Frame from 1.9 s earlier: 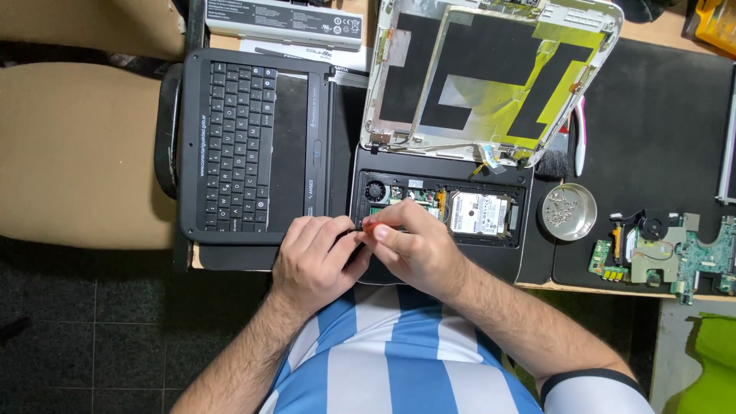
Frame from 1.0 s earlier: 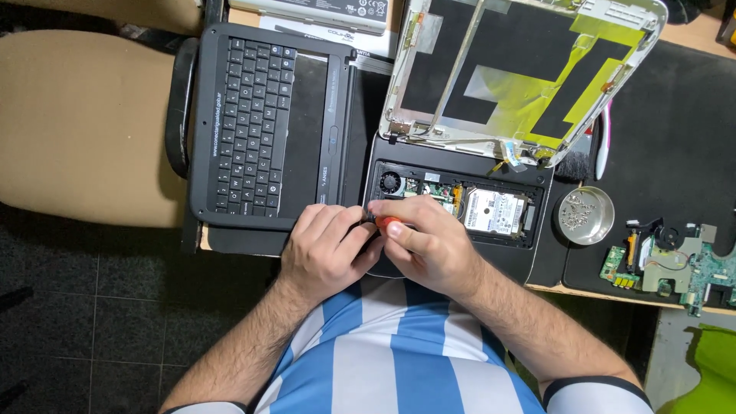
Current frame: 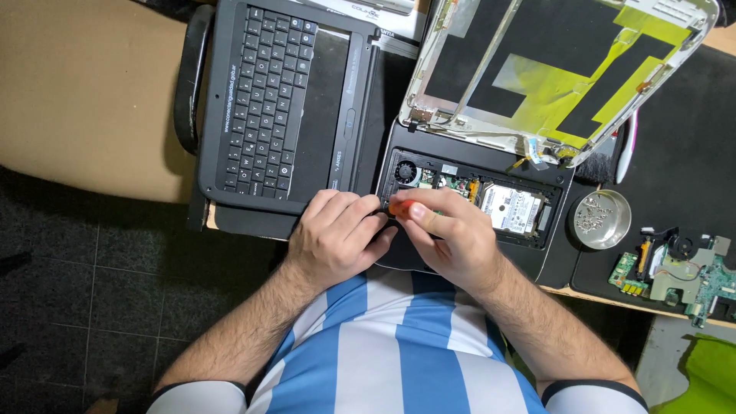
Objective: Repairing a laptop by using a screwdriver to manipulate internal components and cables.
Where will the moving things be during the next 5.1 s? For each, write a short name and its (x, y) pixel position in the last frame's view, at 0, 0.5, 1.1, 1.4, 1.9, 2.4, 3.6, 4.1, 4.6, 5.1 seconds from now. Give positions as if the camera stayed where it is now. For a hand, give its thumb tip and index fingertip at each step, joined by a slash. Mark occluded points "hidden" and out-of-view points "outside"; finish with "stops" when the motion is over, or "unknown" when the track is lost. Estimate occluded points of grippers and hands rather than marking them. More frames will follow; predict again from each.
orange-red screwdriver: (403, 208) (410, 207) (403, 212) (403, 212) (401, 217) (402, 215) (401, 217) (403, 211) (439, 205) (600, 274)
right hand: (400, 214)/(406, 207) (399, 213)/(417, 200) (395, 218)/(398, 213) (393, 221)/(400, 211) (391, 219)/(399, 219) (390, 224)/(401, 219) (393, 221)/(398, 221) (393, 215)/(406, 210) (418, 214)/(461, 192) (587, 273)/(655, 273)

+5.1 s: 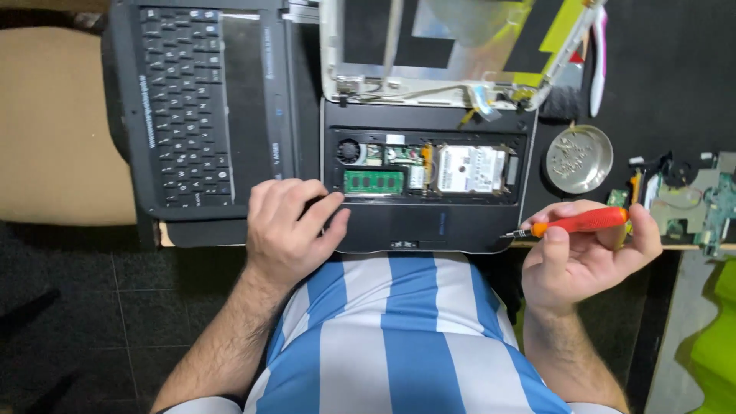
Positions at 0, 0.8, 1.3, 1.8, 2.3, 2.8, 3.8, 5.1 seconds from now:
orange-red screwdriver: (572, 223) (535, 228) (615, 199) (591, 131) (574, 126) (567, 128) (616, 152) (510, 161)
left hand: (345, 204)/(338, 199) (441, 194)/(426, 200) (434, 185)/(416, 186) (429, 183)/(416, 179) (427, 184)/(412, 180) (427, 185)/(412, 181) (424, 184)/(416, 184) (434, 187)/(423, 171)
right hand: (559, 224)/(630, 212) (519, 232)/(571, 208) (593, 201)/(674, 198) (572, 138)/(645, 123) (549, 133)/(619, 112) (546, 133)/(606, 116) (602, 152)/(665, 151) (506, 167)/(561, 136)

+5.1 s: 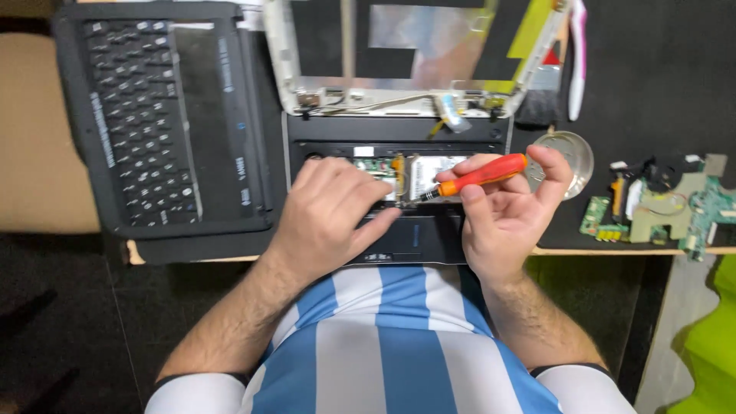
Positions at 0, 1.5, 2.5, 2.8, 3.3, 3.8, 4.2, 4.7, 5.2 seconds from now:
orange-red screwdriver: (475, 177) (461, 181) (413, 212) (410, 213) (407, 214) (412, 211) (410, 211) (405, 211) (399, 219)
left hand: (398, 204)/(385, 189) (354, 198)/(360, 204) (365, 215)/(355, 225) stops
right hand: (471, 184)/(526, 153) (450, 189)/(503, 166) (403, 213)/(438, 219) (400, 214)/(433, 220) (397, 215)/(430, 222) (402, 213)/(437, 214) (401, 213)/(437, 215) (396, 212)/(424, 215) (388, 218)/(410, 225)

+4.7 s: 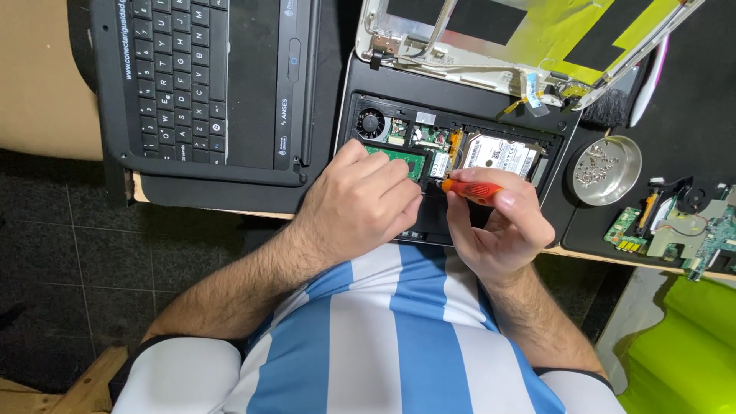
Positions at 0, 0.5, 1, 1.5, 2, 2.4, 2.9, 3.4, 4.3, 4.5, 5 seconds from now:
orange-red screwdriver: (470, 190) (465, 197) (461, 196) (440, 193) (440, 190) (435, 187) hidden hidden (556, 278) (610, 273) (648, 205)
left hand: (418, 189)/(402, 198) (417, 188)/(402, 198) (417, 189)/(401, 197) (411, 184)/(391, 204) (408, 186)/(388, 204) (403, 184)/(388, 203) (406, 185)/(391, 203) (407, 183)/(390, 203) (425, 166)/(416, 123) (435, 167)/(419, 125) (432, 163)/(420, 125)
right hand: (452, 189)/(502, 198) (444, 194)/(489, 206) (443, 192)/(474, 192) (442, 207)/(464, 206) (435, 194)/(483, 214) (436, 189)/(473, 212) (464, 199)/(468, 212) (477, 198)/(461, 205) (539, 273)/(541, 263) (601, 269)/(590, 260) (640, 191)/(654, 197)

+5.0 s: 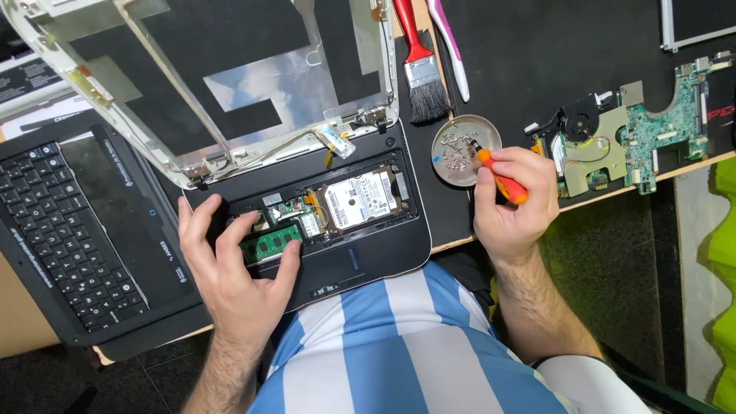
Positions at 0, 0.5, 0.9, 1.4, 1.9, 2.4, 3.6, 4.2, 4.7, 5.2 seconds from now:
orange-red screwdriver: (498, 173) (492, 173) (500, 170) (513, 179) (523, 171) (424, 181) (329, 185) (312, 184) (302, 192) (295, 194)
left hand: (290, 235)/(253, 217) (291, 235)/(255, 216) (291, 235)/(257, 217) (289, 236)/(258, 221) (287, 238)/(256, 223) (284, 242)/(250, 224) (279, 218)/(277, 216) (281, 231)/(266, 226) (286, 235)/(271, 219) (296, 237)/(273, 219)
right hand: (486, 163)/(496, 165) (479, 163)/(490, 163) (488, 161)/(499, 163) (502, 173)/(517, 171) (512, 164)/(529, 163) (416, 181)/(435, 169) (319, 188)/(330, 171) (313, 182)/(319, 153) (299, 200)/(311, 167) (296, 200)/(296, 176)

